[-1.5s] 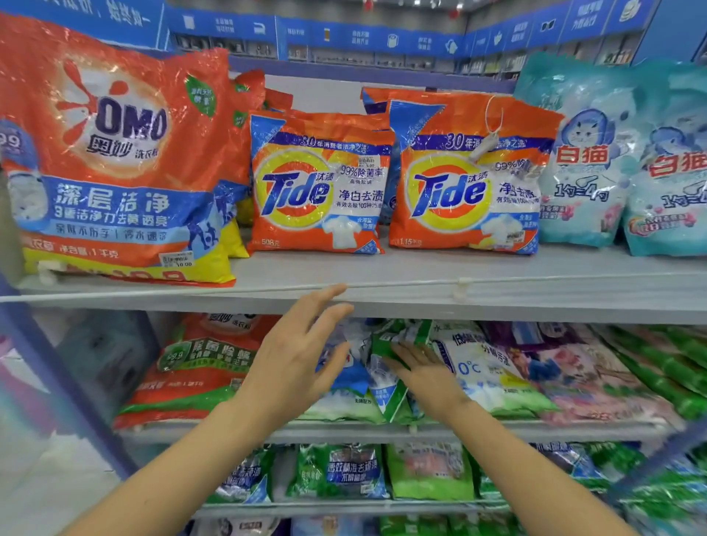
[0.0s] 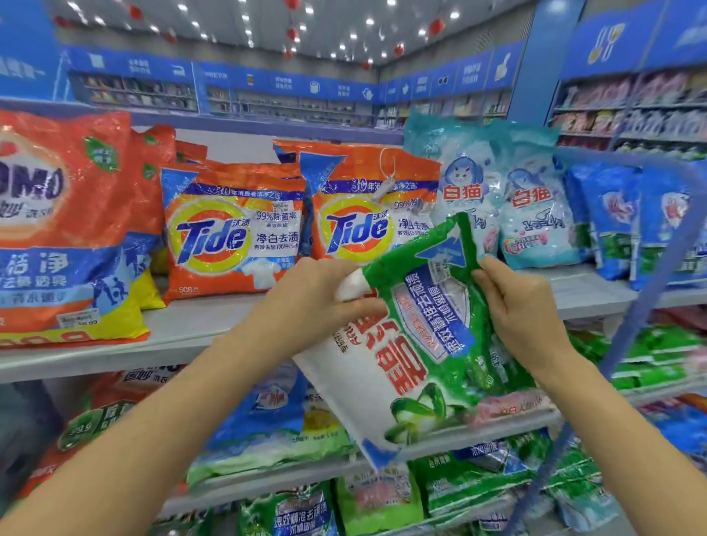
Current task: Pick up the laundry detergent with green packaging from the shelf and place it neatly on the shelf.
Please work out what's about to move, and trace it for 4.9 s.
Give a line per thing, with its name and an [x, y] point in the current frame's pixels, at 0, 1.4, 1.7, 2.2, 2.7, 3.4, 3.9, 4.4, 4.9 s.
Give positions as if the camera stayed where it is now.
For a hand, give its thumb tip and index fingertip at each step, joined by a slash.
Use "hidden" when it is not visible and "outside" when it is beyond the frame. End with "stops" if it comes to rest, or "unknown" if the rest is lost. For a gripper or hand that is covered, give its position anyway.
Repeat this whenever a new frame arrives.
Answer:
green and white Ariel detergent bag: [403, 337] [330, 179] [292, 223] [290, 235] [282, 245] [363, 207] outside outside outside
left hand: [393, 302]/[367, 292] [268, 188]/[275, 196] [236, 168]/[215, 168] [241, 185]/[229, 187] [231, 217]/[235, 239] [316, 158]/[321, 199] [699, 228]/[693, 237] outside outside
right hand: [470, 271]/[478, 290] [382, 126]/[378, 130] [345, 218]/[337, 215] [348, 181]/[342, 196] [344, 176]/[338, 197] [449, 133]/[445, 167] outside outside outside

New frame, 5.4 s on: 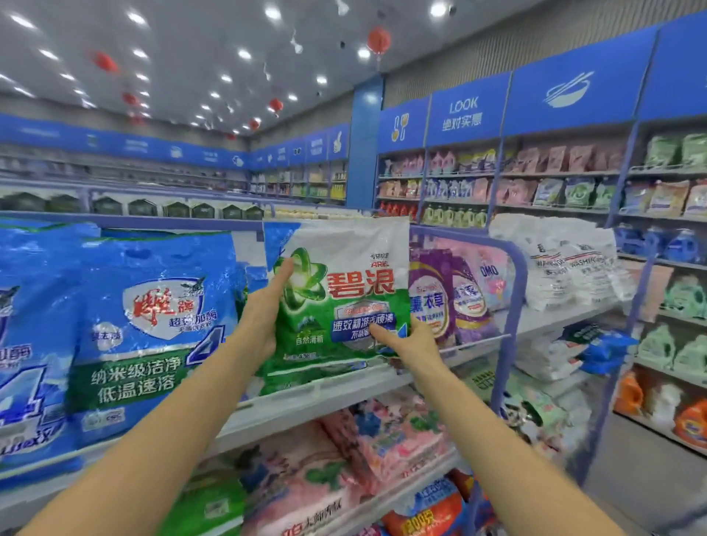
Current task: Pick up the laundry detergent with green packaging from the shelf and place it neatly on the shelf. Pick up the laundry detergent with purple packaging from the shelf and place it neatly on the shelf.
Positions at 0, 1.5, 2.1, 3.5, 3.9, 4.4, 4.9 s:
green and white Ariel detergent bag: [337, 301] [310, 331] [301, 324] stops
left hand: [299, 258]/[310, 278] [299, 310]/[276, 334] [238, 346]/[236, 357] unknown
right hand: [368, 325]/[383, 317] [355, 321]/[351, 318] [325, 336]/[316, 322] outside unknown

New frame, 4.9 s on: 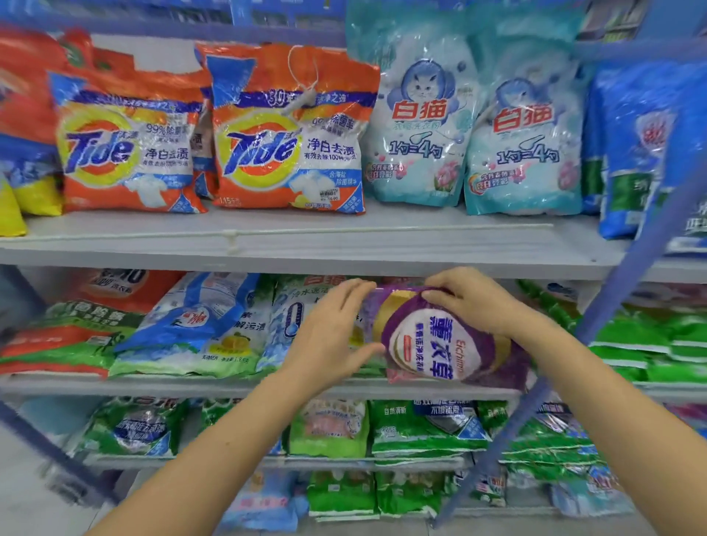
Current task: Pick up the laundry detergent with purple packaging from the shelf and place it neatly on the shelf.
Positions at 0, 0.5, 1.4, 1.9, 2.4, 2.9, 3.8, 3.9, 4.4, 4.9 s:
purple lavender detergent bag: [442, 337] [451, 230] [443, 148] [448, 149] [448, 143] [563, 59] outside outside outside outside
left hand: [390, 346]/[375, 276] [417, 263]/[403, 223] [404, 122]/[405, 129] [403, 80]/[404, 102] [391, 68]/[401, 94] [530, 100]/[509, 128] outside outside outside outside
right hand: [418, 291]/[431, 305] [388, 181]/[402, 177] [503, 85]/[496, 95] [463, 148]/[468, 132] [467, 188]/[462, 167] [611, 115]/[610, 98] outside outside outside outside

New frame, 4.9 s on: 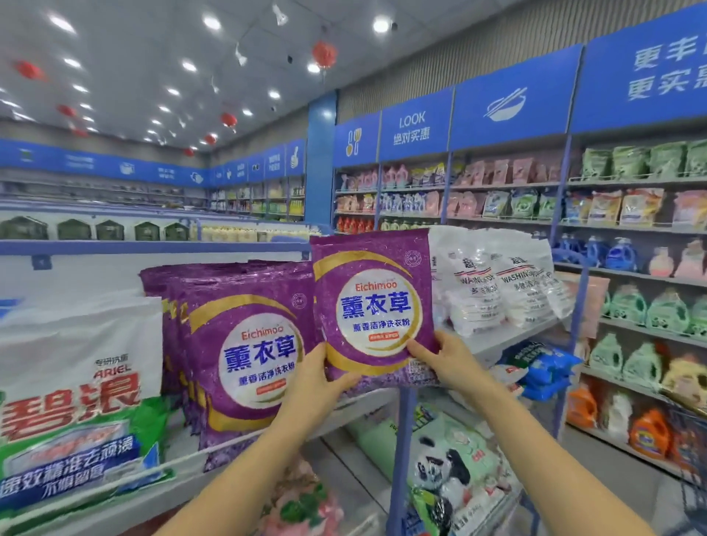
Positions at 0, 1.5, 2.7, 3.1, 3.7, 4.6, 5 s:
purple lavender detergent bag: [373, 309] [341, 334] [344, 337] [350, 336] [341, 341] stops
left hand: [359, 371]/[348, 350] [345, 380]/[323, 361] [358, 322]/[313, 324] [365, 324]/[322, 327] [348, 331]/[317, 329] [353, 322]/[296, 330] [337, 330]/[296, 336]
right hand: [404, 342]/[407, 342] [368, 360]/[372, 337] [365, 371]/[384, 327] [374, 344]/[393, 316] [393, 310]/[384, 310] [381, 300]/[357, 314] [385, 298]/[371, 301]

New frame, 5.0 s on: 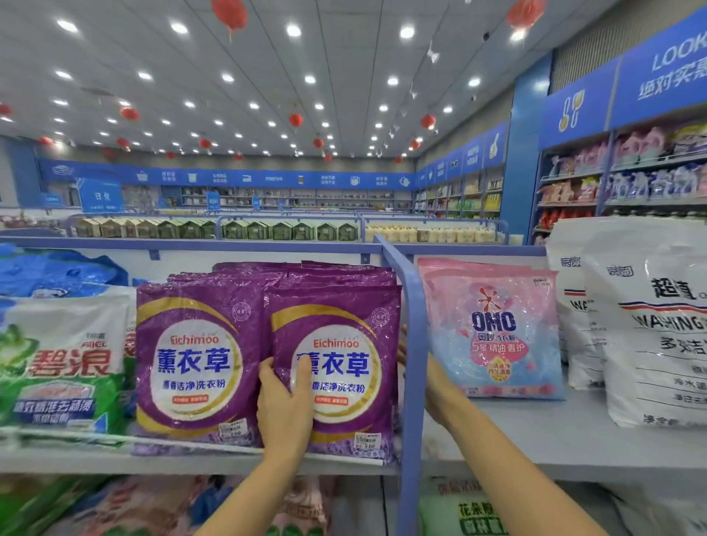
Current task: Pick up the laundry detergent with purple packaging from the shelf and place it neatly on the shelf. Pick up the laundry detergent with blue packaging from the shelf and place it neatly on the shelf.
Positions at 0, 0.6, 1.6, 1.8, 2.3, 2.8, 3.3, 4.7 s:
left hand: [305, 356]/[270, 350] [276, 431]/[267, 387] [114, 520]/[120, 454] outside outside outside outside outside
right hand: [401, 328]/[382, 327] [345, 442]/[354, 385] [150, 506]/[173, 439] outside/[73, 517] outside outside outside outside

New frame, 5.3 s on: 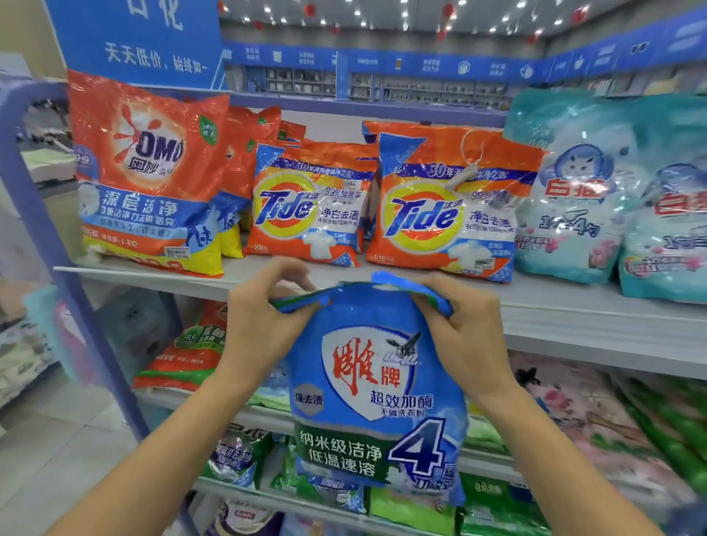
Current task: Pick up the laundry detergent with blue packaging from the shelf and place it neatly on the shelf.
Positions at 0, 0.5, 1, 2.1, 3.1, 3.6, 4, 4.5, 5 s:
blue Diao detergent bag: [376, 387] [599, 296] outside outside outside outside outside outside outside
left hand: [329, 293]/[304, 263] [608, 436]/[561, 376] outside outside outside outside outside outside outside
right hand: [414, 285]/[401, 285] outside outside outside outside outside outside outside outside

